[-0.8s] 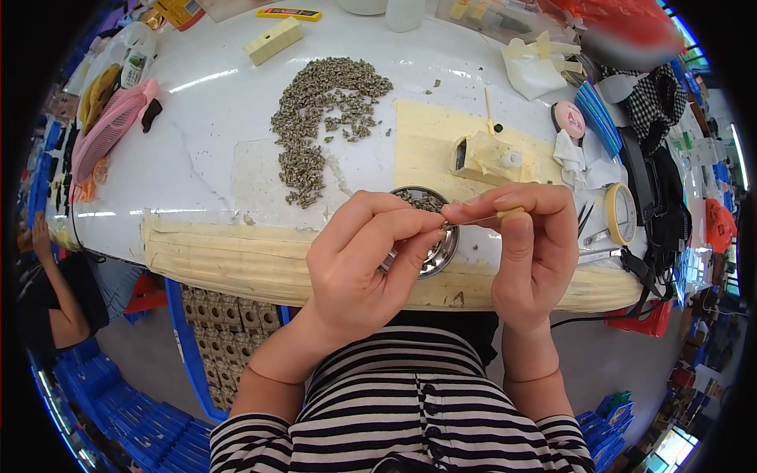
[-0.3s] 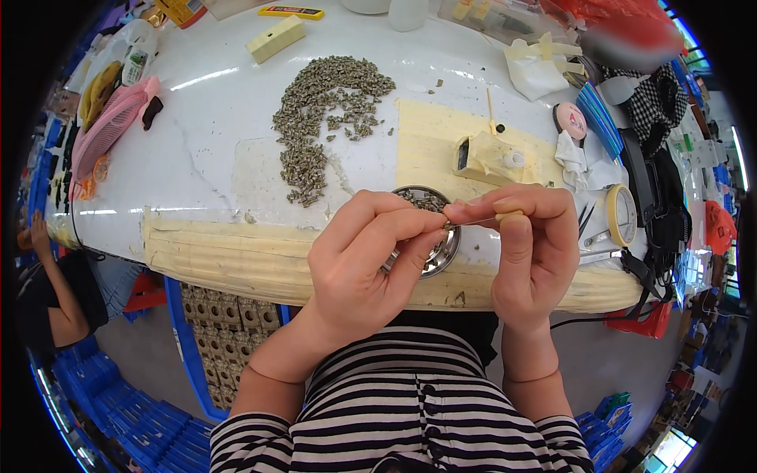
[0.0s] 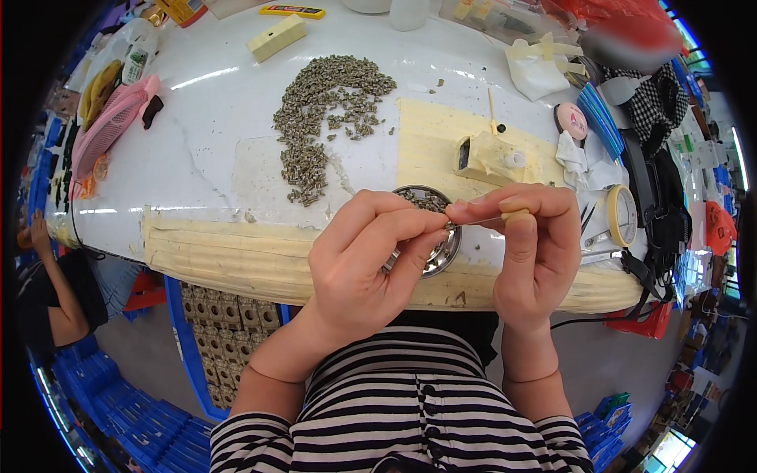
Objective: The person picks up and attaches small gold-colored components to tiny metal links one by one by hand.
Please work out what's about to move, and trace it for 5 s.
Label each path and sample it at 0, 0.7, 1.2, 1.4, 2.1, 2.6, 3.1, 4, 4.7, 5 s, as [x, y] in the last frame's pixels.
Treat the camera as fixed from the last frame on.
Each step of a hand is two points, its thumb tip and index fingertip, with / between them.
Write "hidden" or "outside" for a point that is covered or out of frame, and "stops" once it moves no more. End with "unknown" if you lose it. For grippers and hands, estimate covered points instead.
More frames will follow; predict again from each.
small metal link with gold-colored component: [447, 225] [440, 225] [454, 234] [454, 229] [456, 232] [451, 232] [457, 240] [451, 232] stops
thin needle applicator with tan handle: [506, 215] [531, 152] stops
right hand: [516, 217]/[506, 201] [541, 164]/[554, 149] [451, 237]/[458, 234] [453, 232]/[465, 224] [449, 243]/[462, 230] [441, 243]/[452, 226] [443, 251]/[456, 238] [448, 246]/[463, 233] [448, 249]/[463, 233] [441, 242]/[452, 226]

